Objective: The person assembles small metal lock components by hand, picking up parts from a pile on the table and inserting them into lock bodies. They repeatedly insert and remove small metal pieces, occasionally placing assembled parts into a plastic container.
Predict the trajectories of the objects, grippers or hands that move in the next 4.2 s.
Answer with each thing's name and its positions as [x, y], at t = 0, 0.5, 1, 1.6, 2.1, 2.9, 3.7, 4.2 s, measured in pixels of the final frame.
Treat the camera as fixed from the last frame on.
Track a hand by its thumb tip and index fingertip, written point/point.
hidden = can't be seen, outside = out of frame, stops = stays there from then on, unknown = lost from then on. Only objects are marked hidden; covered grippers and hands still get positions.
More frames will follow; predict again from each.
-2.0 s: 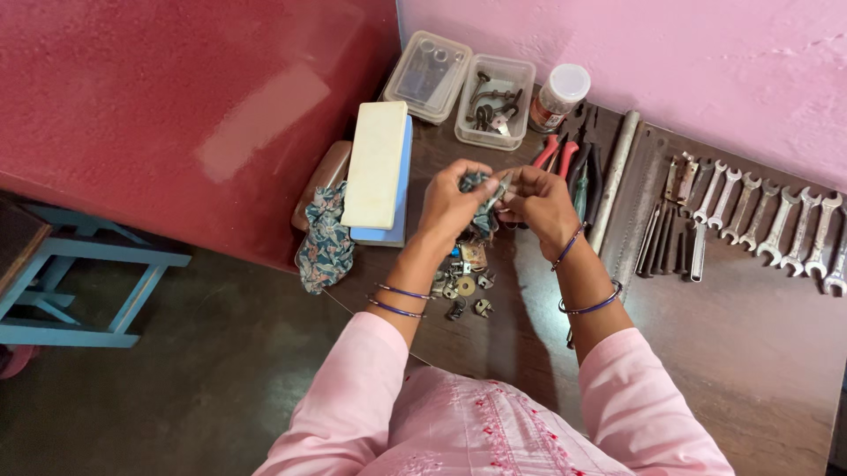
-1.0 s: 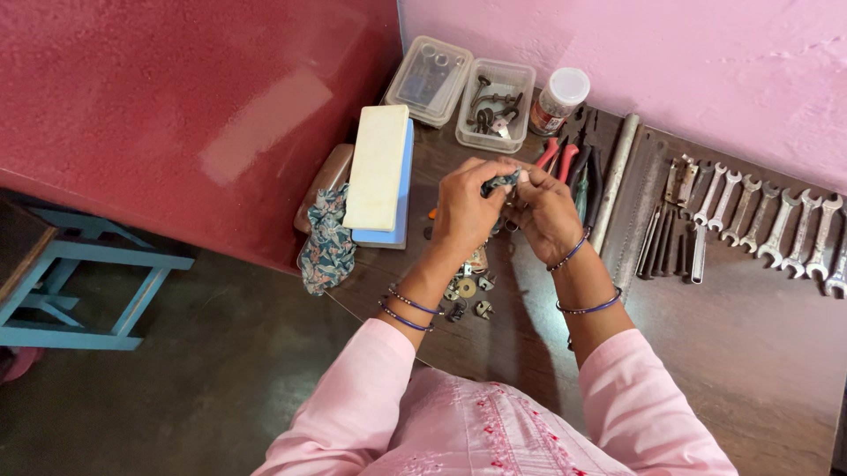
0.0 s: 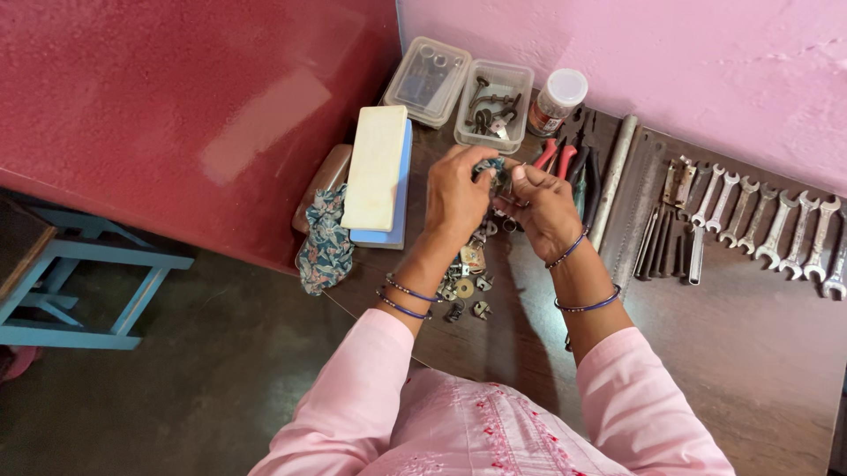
small teal floral rag: [487, 169] [472, 161] [467, 183] [477, 182] [486, 179] [472, 173] [447, 152] [446, 146]
pointed silver metal plate: [506, 185] [503, 176] [484, 179] [498, 183] [497, 196] [488, 174] [514, 135] [499, 126]
left hand: [491, 171]/[492, 152] [481, 156]/[475, 140] [477, 178]/[471, 170] [494, 192]/[480, 178] [491, 188]/[482, 169] [489, 177]/[471, 165] [464, 152]/[451, 143] [463, 148]/[452, 138]
right hand: [517, 169]/[502, 163] [520, 168]/[502, 167] [496, 177]/[488, 176] [505, 181]/[511, 159] [500, 186]/[498, 177] [498, 171]/[501, 168] [518, 132]/[522, 132] [504, 132]/[507, 130]

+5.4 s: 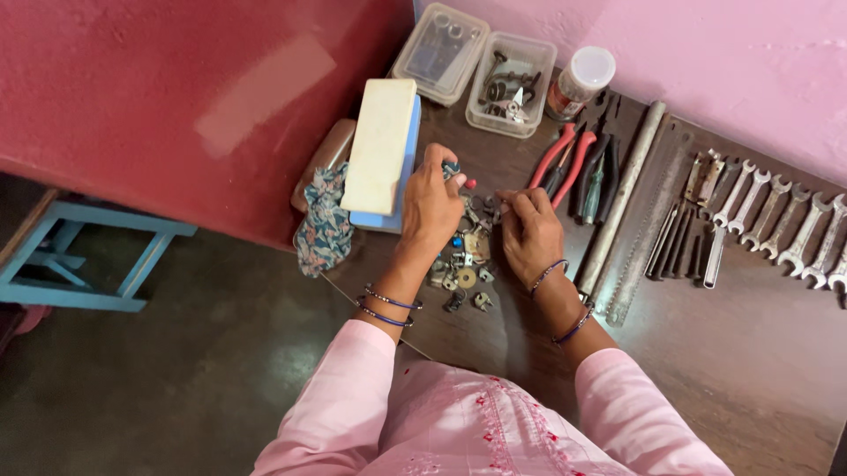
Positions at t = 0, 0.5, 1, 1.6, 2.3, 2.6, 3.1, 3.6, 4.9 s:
small teal floral rag: [450, 169] hidden hidden hidden [485, 220] [519, 242] hidden hidden hidden
small cream and brown packet: [476, 246] [476, 246] [467, 249] [463, 236] [522, 242] [527, 247] [514, 249] hidden [526, 259]
left hand: [458, 176]/[448, 159] [436, 238]/[449, 205] [430, 225]/[435, 205] [447, 237]/[460, 204] [479, 228]/[478, 207] [510, 248]/[513, 227] [495, 270]/[491, 233] [509, 267]/[515, 250] [519, 251]/[524, 241]
right hand: [507, 206]/[501, 194] [496, 236]/[498, 228] [473, 268]/[473, 241] [466, 255]/[470, 234] [543, 235]/[545, 220] [536, 254]/[542, 230] [527, 266]/[526, 241] [519, 269]/[523, 241] [517, 269]/[543, 235]

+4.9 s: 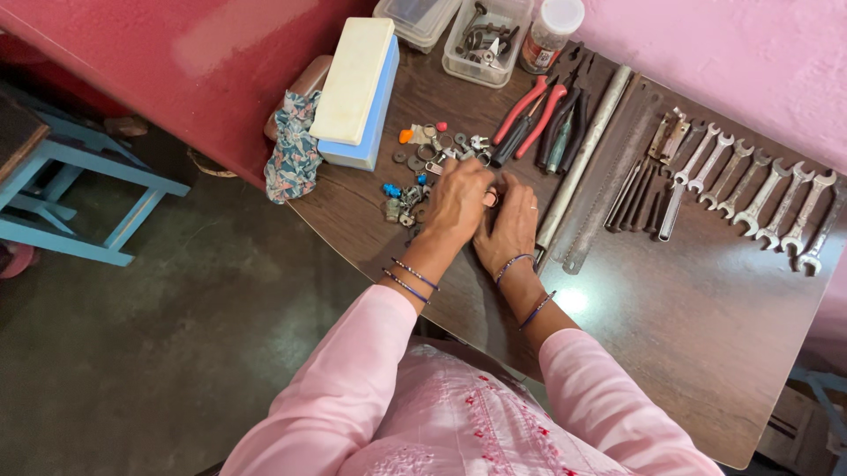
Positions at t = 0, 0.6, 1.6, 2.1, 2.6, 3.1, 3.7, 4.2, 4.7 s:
small teal floral rag: hidden hidden [452, 183] [460, 177] [482, 177] [499, 176] [512, 192] [516, 186] [456, 139]
small cream and brown packet: [490, 198] hidden [468, 207] [494, 185] [494, 184] [507, 183] [519, 171] [506, 157] [493, 145]
left hand: [484, 191]/[489, 181] [471, 192]/[490, 183] [462, 179]/[464, 161] [465, 176]/[469, 157] [477, 175]/[487, 154] [497, 177]/[504, 161] [504, 186]/[512, 174] [509, 177]/[519, 164] [458, 129]/[459, 117]
right hand: [481, 209]/[506, 173] [485, 208]/[497, 174] [482, 195]/[495, 186] [492, 181]/[486, 181] [504, 176]/[489, 171] [527, 155]/[500, 157] [538, 150]/[504, 143] [530, 150]/[495, 144] [513, 126]/[496, 120]

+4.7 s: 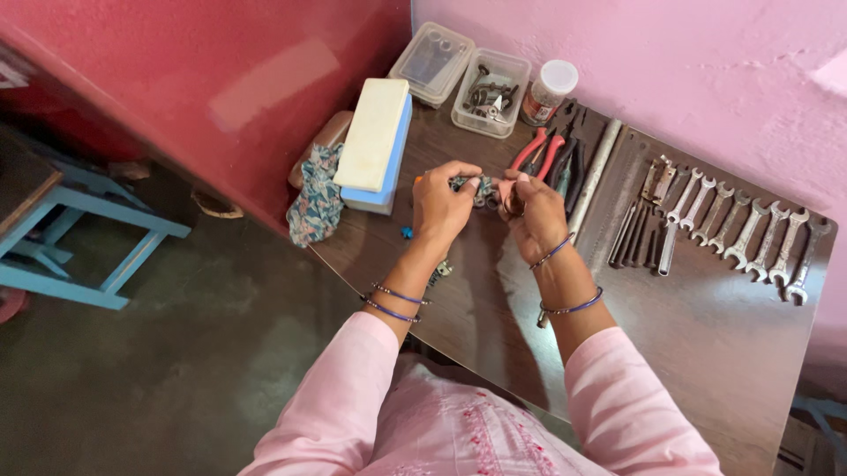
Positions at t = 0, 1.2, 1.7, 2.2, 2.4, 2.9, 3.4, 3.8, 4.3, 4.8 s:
small teal floral rag: [474, 188] [463, 100] [471, 99] [466, 90] [467, 91] [468, 89] [469, 90] [457, 96] [459, 101] [470, 131]
small cream and brown packet: [507, 193] [479, 62] [479, 62] [487, 72] [486, 72] [489, 71] [484, 67] [495, 70] [496, 79] [498, 87]
left hand: [476, 179]/[477, 168] [470, 95]/[471, 88] [474, 98]/[475, 89] [469, 85]/[470, 76] [469, 85]/[469, 78] [470, 85]/[475, 76] [469, 86]/[469, 76] [459, 92]/[460, 82] [461, 97]/[462, 86] [473, 128]/[474, 118]
right hand: [523, 176]/[507, 170] [513, 97]/[517, 84] [504, 99]/[501, 87] [498, 90]/[492, 87] [494, 92]/[488, 91] [504, 86]/[502, 75] [493, 93]/[496, 55] [482, 112]/[483, 73] [484, 118]/[486, 85] [502, 138]/[495, 118]

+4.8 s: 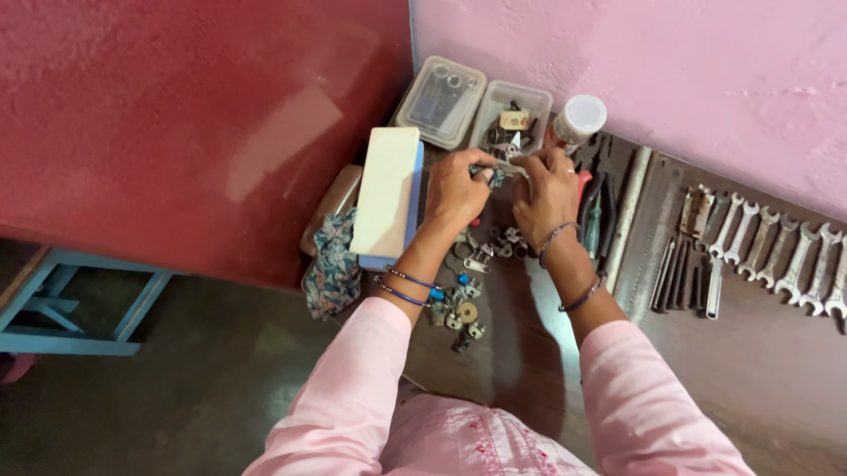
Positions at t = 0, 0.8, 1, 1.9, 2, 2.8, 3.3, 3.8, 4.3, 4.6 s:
small teal floral rag: [487, 173] [434, 258] [436, 260] [447, 262] [474, 273] hidden hidden [479, 286] stops
tan round disc with hole: [466, 312] [466, 312] [466, 312] [519, 294] [527, 291] [521, 280] [518, 273] [491, 185] [491, 106] [491, 106]
left hand: [491, 172]/[491, 160] [455, 253]/[462, 244] [463, 257]/[452, 248] [466, 268]/[461, 250] [485, 280]/[486, 263] [508, 288]/[515, 269] [518, 269]/[524, 260] [484, 179]/[488, 172] [464, 172]/[472, 163] [446, 228]/[459, 226]
right hand: [523, 181]/[515, 161] [500, 288]/[495, 275] [491, 292]/[488, 280] [519, 280]/[504, 278] [536, 275]/[519, 285] [560, 270]/[531, 257] [572, 243]/[527, 228] [548, 200]/[516, 187] [501, 220]/[495, 209] [470, 276]/[482, 268]

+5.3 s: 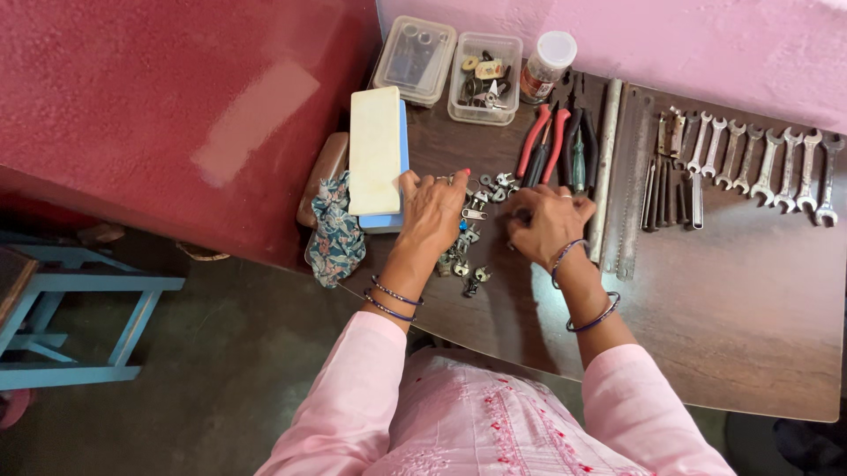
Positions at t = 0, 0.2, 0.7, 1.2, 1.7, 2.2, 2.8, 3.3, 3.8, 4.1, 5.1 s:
small teal floral rag: [521, 217] [527, 219] [541, 224] stops
large grey metal washer: hidden hidden [452, 189] [454, 186] [475, 154] hidden hidden hidden hidden hidden hidden
small grey metal washer: hidden hidden hidden [483, 188] [505, 153] hidden hidden hidden hidden hidden hidden
flat slotted silver metal piece: [472, 213] [472, 213] [472, 213] [472, 213] [472, 213] [472, 213] [472, 213] [472, 213] [475, 213] [477, 214] [467, 197]
left hand: [446, 201]/[464, 172] [442, 201]/[457, 183] [445, 176]/[455, 180] [447, 182]/[455, 175] [467, 154]/[472, 143] [464, 113]/[454, 85] [470, 156]/[475, 140] [459, 190]/[469, 183] [450, 236]/[457, 225] [465, 218]/[469, 209] [437, 217]/[446, 216]
right hand: [519, 222]/[507, 213] [496, 225]/[492, 217] [482, 196]/[483, 182] [485, 188]/[488, 183] [513, 150]/[510, 147] [513, 114]/[511, 95] [522, 149]/[517, 140] [517, 198]/[514, 191] [481, 251]/[473, 222] [496, 213]/[480, 201] [469, 210]/[475, 207]

